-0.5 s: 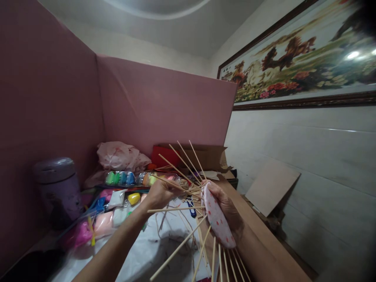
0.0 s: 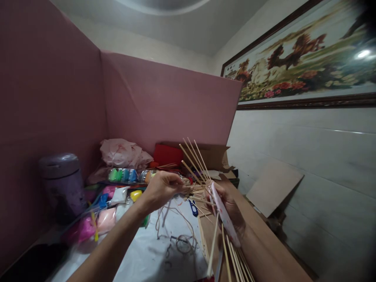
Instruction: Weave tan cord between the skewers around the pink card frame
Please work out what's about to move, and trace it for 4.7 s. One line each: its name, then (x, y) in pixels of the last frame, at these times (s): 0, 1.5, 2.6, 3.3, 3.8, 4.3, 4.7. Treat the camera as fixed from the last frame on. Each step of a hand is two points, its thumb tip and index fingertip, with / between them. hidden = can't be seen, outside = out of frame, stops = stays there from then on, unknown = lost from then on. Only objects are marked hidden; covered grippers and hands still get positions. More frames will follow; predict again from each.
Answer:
pink dotted card frame with skewers: (223, 214) (218, 218) (225, 213) (216, 214) (213, 213) (214, 215) (215, 218)
tan cord: (174, 227) (163, 233) (163, 249) (174, 243) (178, 243) (181, 243) (182, 244)
left hand: (187, 188)/(183, 191) (161, 157)/(155, 161) (192, 243)/(192, 244) (207, 200)/(204, 204) (204, 199)/(200, 199) (206, 194)/(199, 197) (208, 194)/(202, 197)
right hand: (213, 184)/(211, 186) (210, 187)/(205, 186) (219, 181)/(215, 177) (214, 180)/(209, 180) (214, 182)/(215, 179) (218, 182)/(218, 180) (223, 183)/(225, 180)

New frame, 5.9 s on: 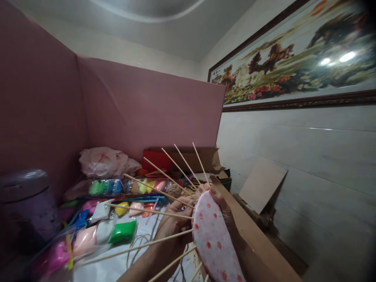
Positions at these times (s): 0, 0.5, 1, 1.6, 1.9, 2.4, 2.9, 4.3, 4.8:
pink dotted card frame with skewers: (213, 237) (203, 228) (201, 215) (205, 214) (207, 214) (204, 216) (204, 217) (208, 199) (206, 199)
tan cord: (138, 251) (170, 261) (166, 260) (166, 265) outside outside outside (156, 267) (177, 237)
left hand: (199, 209)/(193, 208) (190, 209)/(184, 197) (188, 190)/(185, 199) (190, 201)/(197, 205) (191, 201)/(198, 205) (187, 200)/(194, 201) (189, 205)/(195, 207) (157, 196)/(153, 200) (190, 244)/(182, 264)
right hand: (210, 185)/(206, 192) (202, 192)/(197, 194) (202, 188)/(199, 197) (204, 190)/(199, 190) (205, 188)/(197, 193) (200, 192)/(196, 199) (199, 193)/(194, 199) (210, 178)/(207, 180) (210, 180)/(209, 181)

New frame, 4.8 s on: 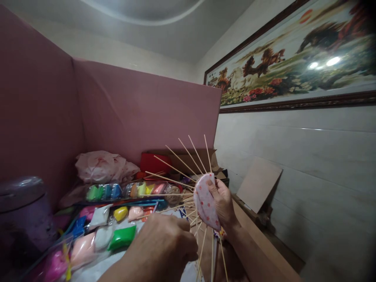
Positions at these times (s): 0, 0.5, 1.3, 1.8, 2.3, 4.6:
pink dotted card frame with skewers: (206, 201) (211, 202) (215, 199) (216, 200) (213, 203) hidden
tan cord: (179, 241) (195, 217) (157, 271) (121, 269) (159, 273) (165, 238)
left hand: (192, 247)/(185, 268) (195, 224)/(184, 231) (148, 189)/(155, 187) (160, 196)/(165, 197) (189, 233)/(191, 234) (161, 197)/(164, 193)
right hand: (210, 182)/(208, 183) (218, 181)/(214, 180) (221, 180)/(217, 179) (222, 179)/(215, 178) (217, 182)/(209, 181) unknown

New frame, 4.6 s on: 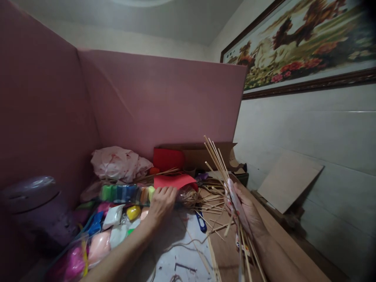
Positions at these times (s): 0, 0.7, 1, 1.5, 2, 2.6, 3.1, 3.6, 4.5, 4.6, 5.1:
pink dotted card frame with skewers: hidden (238, 203) (238, 203) (236, 204) (236, 204) (236, 203) (235, 203) (225, 213) (221, 221) stops
tan cord: (179, 247) (179, 247) (179, 247) (179, 247) (179, 247) (179, 247) (179, 247) (176, 281) outside outside (146, 273)
long clear pack of colored clay: (138, 194) (133, 185) (137, 193) (134, 201) stops
red paper sheet: (175, 182) (175, 182) (175, 182) (187, 186) (187, 186) (186, 182) (184, 179) (183, 187) stops
left hand: (174, 196)/(177, 191) (162, 177)/(162, 170) (174, 198)/(175, 191) (186, 188)/(186, 188) (188, 190)/(188, 186) (184, 183)/(180, 186) (180, 177)/(178, 178) (214, 203)/(213, 201) (213, 220)/(209, 229) (213, 221)/(211, 230) (209, 231)/(215, 223)

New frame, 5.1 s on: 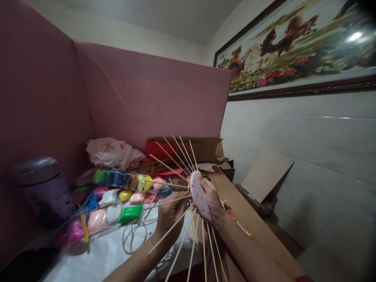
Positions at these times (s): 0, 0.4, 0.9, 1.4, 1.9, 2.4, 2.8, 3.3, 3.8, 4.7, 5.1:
pink dotted card frame with skewers: (199, 195) (198, 196) (197, 194) (202, 191) (202, 189) (205, 187) stops
tan cord: (138, 237) (137, 237) (139, 235) (156, 254) (148, 252) (156, 252) (148, 248) (144, 231) (153, 250) (147, 250) (150, 254)
left hand: (189, 200)/(194, 194) (188, 198)/(192, 196) (186, 194)/(190, 193) (181, 185)/(186, 198) (160, 169)/(160, 168) (169, 184)/(171, 185) (173, 200)/(179, 190) (190, 228)/(190, 238) (184, 213)/(187, 216) (172, 187)/(170, 197) (163, 187)/(160, 197)
right hand: (200, 177)/(195, 180) (201, 177)/(196, 181) (194, 181)/(190, 180) (199, 178)/(196, 178) (200, 177)/(198, 177) (204, 175)/(201, 175) (208, 175)/(203, 173) (203, 177)/(200, 174) (206, 176)/(202, 174) stops

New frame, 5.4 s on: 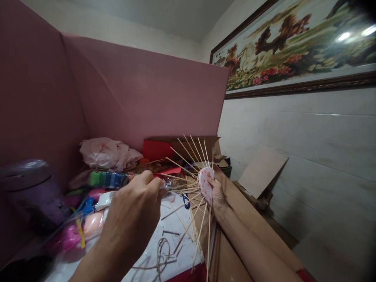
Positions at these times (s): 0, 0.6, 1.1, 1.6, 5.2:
tan cord: (160, 255) (150, 252) (146, 231) (149, 232) (149, 245)
left hand: (162, 190)/(159, 196) (172, 201)/(177, 204) (192, 232)/(202, 233) (206, 235)/(206, 249) (204, 236)/(213, 230)

